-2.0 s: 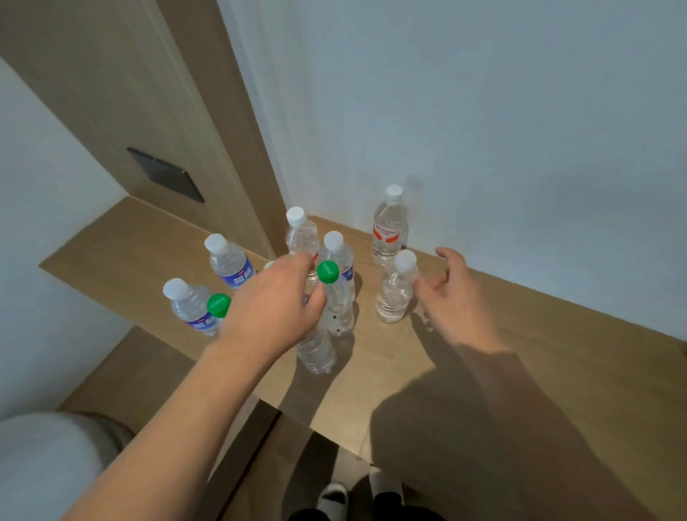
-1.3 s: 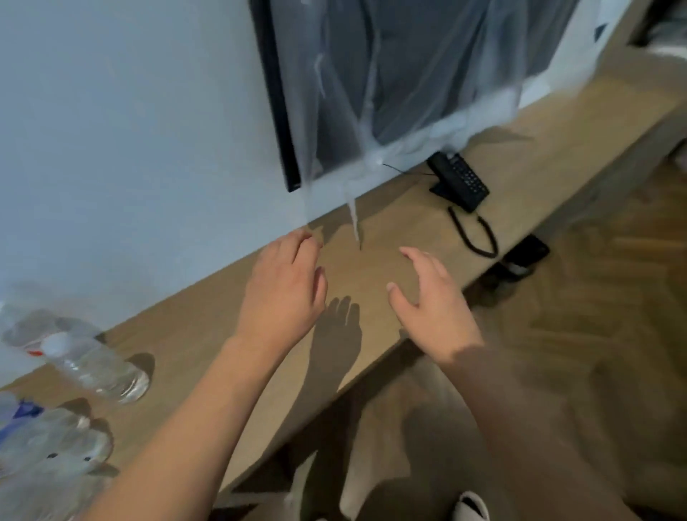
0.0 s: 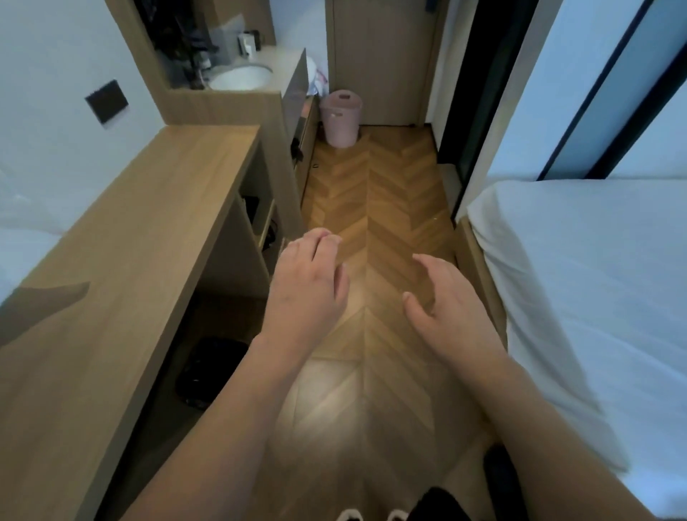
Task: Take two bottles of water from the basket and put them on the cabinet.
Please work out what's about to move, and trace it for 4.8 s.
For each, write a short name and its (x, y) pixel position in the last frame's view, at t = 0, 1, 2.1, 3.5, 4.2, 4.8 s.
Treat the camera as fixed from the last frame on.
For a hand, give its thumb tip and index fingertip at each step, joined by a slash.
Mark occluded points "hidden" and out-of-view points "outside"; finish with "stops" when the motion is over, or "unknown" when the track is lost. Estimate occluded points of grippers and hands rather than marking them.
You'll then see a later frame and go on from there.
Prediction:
water bottle with white and green logo cap: hidden hidden hidden (333, 84) (335, 105) (342, 11)
clear ribbed water bottle with white cap: hidden hidden hidden (334, 82) (337, 107) (344, 16)
left hand: (343, 265)/(337, 242) (389, 65)/(385, 58) (387, 12)/(385, 11) (337, 82)/(332, 86) (336, 104)/(331, 106) (339, 7)/(336, 10)
right hand: (404, 294)/(413, 253) (420, 70)/(422, 57) (403, 15)/(403, 9) (340, 77)/(334, 79) (338, 104)/(335, 106) (343, 13)/(341, 12)

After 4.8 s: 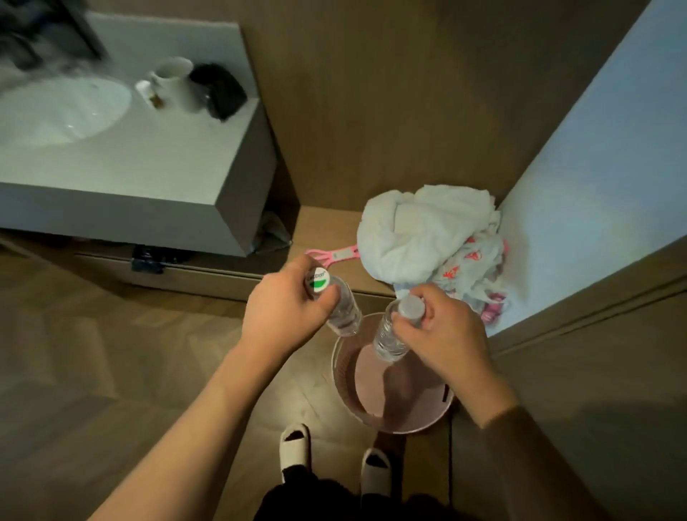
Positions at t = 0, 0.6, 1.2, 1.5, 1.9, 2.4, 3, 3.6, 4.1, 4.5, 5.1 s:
water bottle with white and green logo cap: (336, 304) outside outside outside outside outside outside outside outside outside outside
clear ribbed water bottle with white cap: (396, 330) outside outside outside outside outside outside outside outside outside outside
left hand: (339, 284)/(325, 273) outside outside outside outside outside outside outside outside outside outside
right hand: (390, 320)/(408, 309) outside outside outside outside outside outside outside outside outside outside

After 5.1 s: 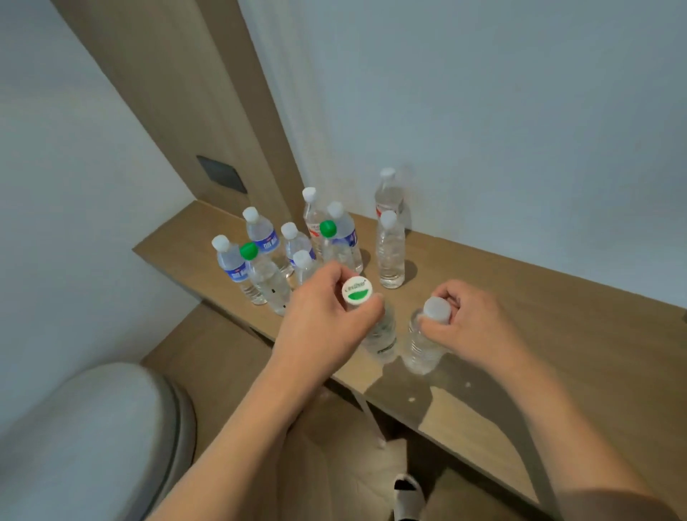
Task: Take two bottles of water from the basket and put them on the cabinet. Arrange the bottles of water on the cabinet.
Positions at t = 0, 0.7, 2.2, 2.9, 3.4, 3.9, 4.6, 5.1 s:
water bottle with white and green logo cap: (371, 321) (377, 307) (372, 313) stops
clear ribbed water bottle with white cap: (427, 337) (418, 300) (414, 294) stops
blue-label water bottle: (297, 246) (297, 246) (292, 247) (268, 68) (299, 121) (323, 171) (329, 185) (335, 185)
blue-label water bottle: (345, 232) (345, 232) (339, 232) (349, 106) (346, 137) (352, 183) (344, 184) (350, 184)
left hand: (382, 297)/(363, 293) (385, 281)/(374, 271) (297, 234)/(293, 225) outside/(241, 6) (308, 72)/(288, 78) (332, 145)/(317, 140) (334, 162)/(327, 159) (334, 167)/(332, 159)
right hand: (413, 324)/(431, 313) (405, 285)/(420, 279) (329, 215)/(335, 204) (341, 55)/(358, 55) (345, 101)/(350, 94) (354, 168)/(353, 157) (349, 170)/(348, 163) (355, 170)/(354, 163)

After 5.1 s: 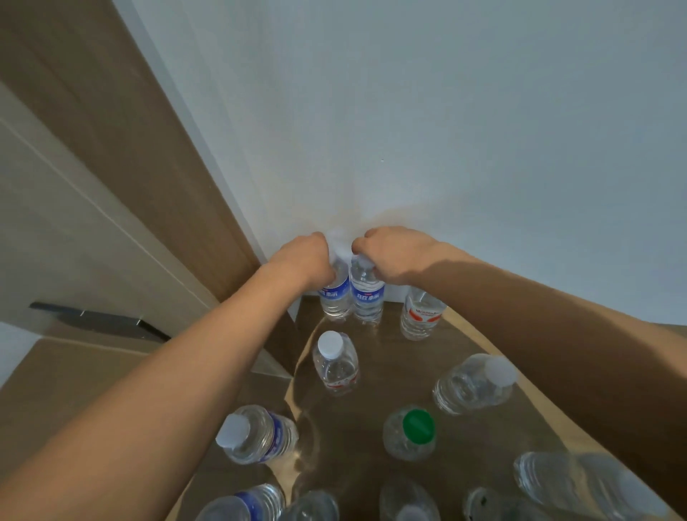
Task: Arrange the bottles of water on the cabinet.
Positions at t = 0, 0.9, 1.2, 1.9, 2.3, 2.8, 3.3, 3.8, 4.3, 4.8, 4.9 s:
red-label water bottle: (336, 362) (368, 361) (416, 307) (408, 285) stops
red-label water bottle: (422, 313) (451, 310) (458, 298) (445, 298) (445, 288) stops
blue-label water bottle: (242, 507) (242, 507) (242, 507) (242, 507) (242, 507) (242, 507) (230, 515) (282, 366) (326, 310) (336, 322) (334, 322)
blue-label water bottle: (258, 435) (258, 435) (258, 435) (258, 435) (258, 435) (258, 435) (278, 432) (388, 315) (398, 300) (373, 322) (370, 325)
left hand: (335, 269)/(322, 253) (381, 328)/(365, 307) (423, 277)/(408, 263) (389, 275)/(373, 252) (169, 452)/(179, 444) outside/(185, 507) (203, 519)/(186, 516) (277, 319)/(210, 348) (328, 262)/(305, 241) (322, 300)/(329, 282) (320, 301)/(329, 282)
right hand: (371, 267)/(360, 252) (451, 280)/(457, 263) (456, 267)/(461, 249) (460, 269)/(462, 236) (301, 434)/(310, 415) outside/(258, 468) (254, 422)/(274, 388) (370, 271)/(415, 263) (388, 248)/(432, 236) (362, 291)/(375, 283) (359, 292)/(371, 281)

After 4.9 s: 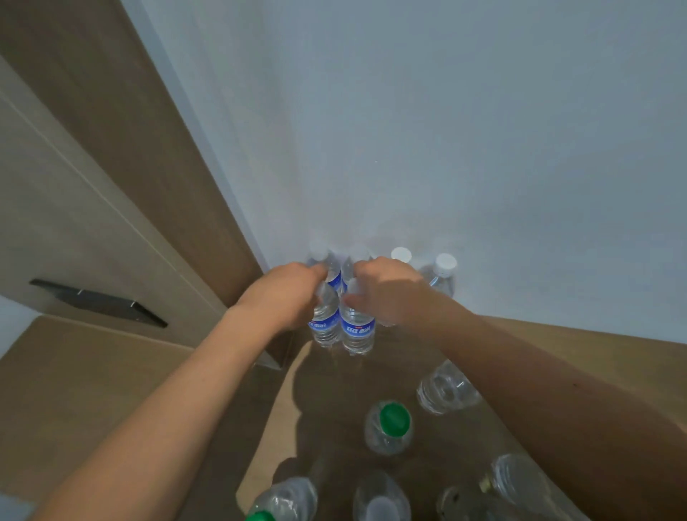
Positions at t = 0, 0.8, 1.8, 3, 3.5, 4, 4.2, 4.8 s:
blue-label water bottle: (357, 321) (366, 335) stops
green-capped water bottle: (282, 503) (282, 503) (286, 518) (398, 276) (418, 299) (407, 327) (405, 325) (403, 335)
green-capped water bottle: (389, 428) (389, 428) (389, 425) (490, 248) (476, 289) (448, 327) stops
left hand: (310, 294)/(321, 276) (310, 304)/(317, 257) outside/(253, 488) (416, 124)/(323, 145) (444, 225)/(389, 227) (423, 295)/(397, 291) (416, 292)/(395, 288) (354, 381)/(341, 387)
right hand: (348, 287)/(361, 278) (371, 326)/(371, 286) (377, 426)/(381, 398) (541, 171)/(524, 155) (515, 251)/(496, 230) (469, 316)/(454, 299) (462, 318)/(447, 302) (458, 322)/(437, 283)

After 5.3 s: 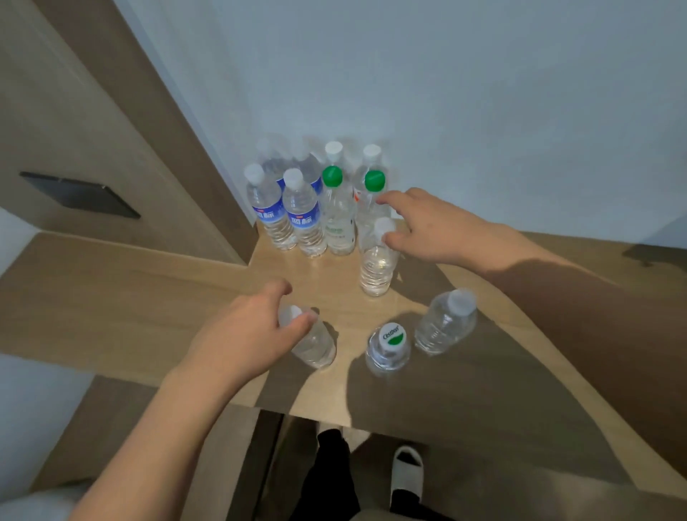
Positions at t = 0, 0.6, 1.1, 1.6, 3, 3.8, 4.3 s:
water bottle with white and green logo cap: (388, 347) (388, 347) (388, 347) (388, 347) (333, 249) stops
clear ribbed water bottle with white cap: (444, 321) (444, 321) (444, 321) (444, 321) (373, 249) (368, 250) (367, 253)
clear ribbed water bottle with white cap: (309, 336) (229, 311) (239, 248) (256, 237) (266, 250) stops
clear ribbed water bottle with white cap: (379, 259) (334, 256) (298, 242) (303, 255) stops
left hand: (314, 306)/(295, 285) (197, 277)/(178, 286) (227, 217)/(213, 215) (239, 222)/(228, 199) (323, 221)/(313, 213) (324, 219)/(322, 212) (325, 218)/(325, 210)
right hand: (384, 234)/(374, 195) (311, 204)/(324, 191) (277, 216)/(283, 201) (300, 217)/(306, 191) (367, 218)/(372, 199) (354, 221)/(361, 204) (356, 223)/(361, 200)

